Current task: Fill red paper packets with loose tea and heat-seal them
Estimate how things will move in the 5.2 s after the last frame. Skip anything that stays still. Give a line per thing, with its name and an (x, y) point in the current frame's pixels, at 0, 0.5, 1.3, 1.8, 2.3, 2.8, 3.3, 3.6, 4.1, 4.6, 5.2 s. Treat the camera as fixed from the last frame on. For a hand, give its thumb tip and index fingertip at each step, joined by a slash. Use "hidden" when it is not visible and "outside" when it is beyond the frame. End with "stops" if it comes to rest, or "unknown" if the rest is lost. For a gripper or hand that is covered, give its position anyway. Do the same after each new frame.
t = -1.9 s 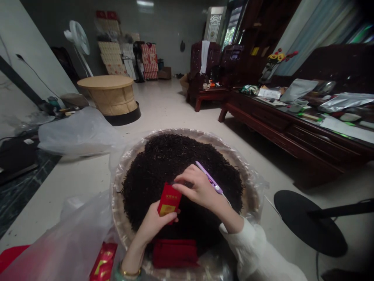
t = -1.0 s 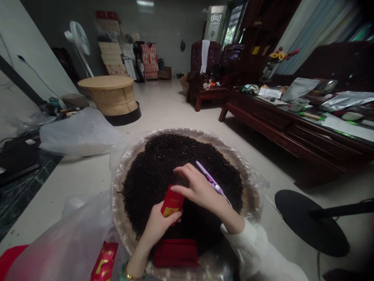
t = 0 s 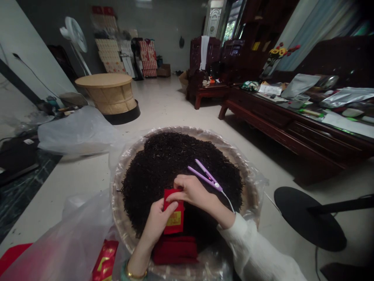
red paper tea packet: (174, 213) (176, 223) (171, 211) (175, 217) (174, 216) (174, 217) (175, 209) (174, 209) (173, 211) (174, 207) (175, 213)
purple heat sealer: (206, 176) (206, 176) (198, 167) (175, 196) (176, 191) (177, 192) (178, 185) (179, 186) (178, 187) (192, 171) (199, 177)
left hand: (178, 203)/(178, 202) (186, 209)/(182, 206) (180, 202)/(179, 198) (184, 208)/(182, 203) (172, 194)/(173, 189) (170, 191)/(173, 188) (183, 200)/(179, 196) (182, 200)/(178, 196) (180, 191)/(177, 185) (182, 196)/(178, 189) (182, 203)/(180, 195)
right hand: (164, 200)/(177, 195) (161, 198)/(174, 196) (199, 175)/(197, 165) (178, 204)/(171, 194) (178, 196)/(172, 192) (177, 196)/(172, 195) (181, 189)/(174, 183) (179, 188)/(174, 184) (178, 190)/(172, 186) (185, 177)/(184, 169) (172, 186)/(178, 194)

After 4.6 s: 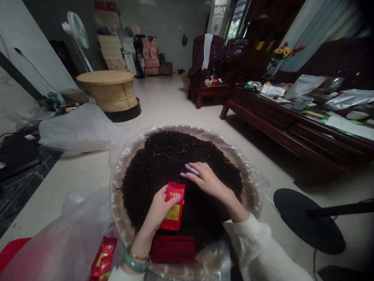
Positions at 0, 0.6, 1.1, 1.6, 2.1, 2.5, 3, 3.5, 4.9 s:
red paper tea packet: (174, 207) (175, 212) (170, 206) (34, 272) hidden hidden hidden hidden hidden
red paper tea packet: hidden hidden hidden hidden (174, 244) (173, 236) (167, 215) (170, 202) (170, 194)
purple heat sealer: (192, 171) (200, 180) stops
left hand: (182, 196)/(178, 188) (182, 202)/(180, 194) (173, 202)/(172, 198) (156, 192)/(157, 190) (159, 231)/(162, 235) (163, 224)/(164, 215) (169, 209)/(169, 216) (168, 209)/(172, 191) (163, 198)/(166, 192)
right hand: (185, 176)/(185, 168) (172, 185)/(178, 193) (175, 190)/(178, 193) (142, 195)/(133, 194) (188, 231)/(183, 234) (189, 227)/(185, 231) (179, 208)/(173, 191) (177, 201)/(169, 206) (169, 201)/(165, 201)

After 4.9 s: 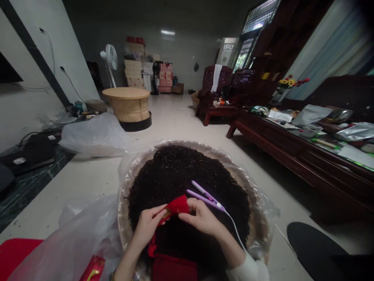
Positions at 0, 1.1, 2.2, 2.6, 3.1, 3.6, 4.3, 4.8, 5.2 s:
red paper tea packet: (176, 207) (171, 210) (149, 202) (156, 202) (168, 198) (168, 199) (170, 198) (168, 199) (166, 200)
left hand: (169, 210)/(172, 205) (165, 216)/(170, 200) (152, 203)/(145, 191) (159, 204)/(154, 190) (168, 202)/(166, 187) (170, 201)/(166, 186) (171, 201)/(167, 186) (170, 202)/(165, 187) (165, 200)/(165, 189)
right hand: (177, 215)/(172, 214) (172, 206)/(161, 218) (161, 218)/(160, 205) (175, 185)/(177, 185) (193, 168)/(181, 172) (181, 175)/(166, 169) (191, 175)/(175, 167) (175, 199)/(171, 183) (170, 202)/(165, 192)

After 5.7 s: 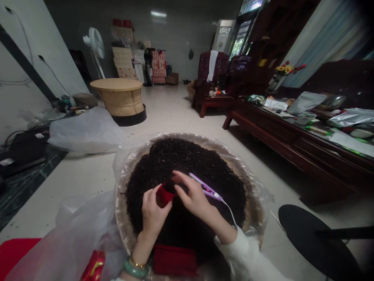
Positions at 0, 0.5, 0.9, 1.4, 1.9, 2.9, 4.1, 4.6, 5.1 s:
red paper tea packet: (164, 196) (157, 203) (154, 204) (161, 198) (169, 193) (168, 200) (165, 201) (163, 200) (168, 199)
left hand: (167, 196)/(160, 185) (162, 201)/(152, 187) (159, 203)/(152, 189) (166, 198)/(158, 185) (173, 205)/(169, 191) (168, 200)/(164, 187) (165, 204)/(164, 190) (168, 200)/(159, 189) (175, 209)/(170, 191)
right hand: (176, 187)/(171, 172) (163, 211)/(163, 198) (177, 196)/(172, 196) (167, 193)/(163, 186) (180, 183)/(179, 180) (169, 187)/(168, 194) (178, 196)/(169, 180) (178, 191)/(175, 183) (177, 195)/(177, 199)

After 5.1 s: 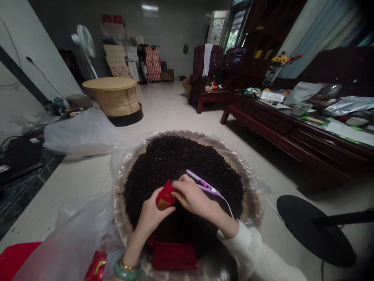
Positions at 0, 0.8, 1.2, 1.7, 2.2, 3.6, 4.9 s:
red paper tea packet: (165, 197) (172, 209) (171, 210) (161, 206) (167, 204) (158, 206) (172, 210)
left hand: (173, 207)/(167, 189) (181, 219)/(177, 199) (181, 219)/(177, 199) (169, 214)/(167, 203) (177, 211)/(173, 203) (168, 213)/(165, 204) (180, 214)/(175, 209)
right hand: (174, 193)/(174, 196) (178, 209)/(178, 204) (177, 209)/(176, 204) (179, 194)/(173, 188) (167, 212)/(172, 209) (185, 199)/(181, 194) (165, 188)/(171, 189)

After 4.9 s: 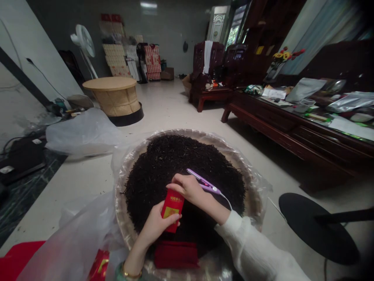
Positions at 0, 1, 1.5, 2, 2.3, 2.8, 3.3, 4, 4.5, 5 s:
red paper tea packet: (172, 209) (170, 216) (162, 205) (168, 210) (162, 207) (168, 213) (172, 218) (175, 226) (173, 218) (174, 219)
purple heat sealer: (205, 183) (205, 183) (205, 183) (205, 183) (205, 183) (205, 183) (205, 183) (205, 183) (193, 181) (195, 178)
left hand: (181, 213)/(176, 208) (175, 232)/(175, 213) (169, 217)/(165, 209) (176, 211)/(173, 205) (174, 210)/(171, 206) (176, 211)/(172, 202) (179, 211)/(175, 208) (185, 213)/(180, 206) (181, 206)/(179, 201) (184, 210)/(182, 205)
right hand: (166, 187)/(171, 188) (179, 207)/(171, 212) (165, 191)/(161, 178) (153, 202)/(165, 196) (160, 224)/(164, 203) (166, 203)/(164, 194) (152, 205)/(167, 197) (156, 204)/(171, 200) (189, 183)/(189, 172) (193, 184)/(191, 175)

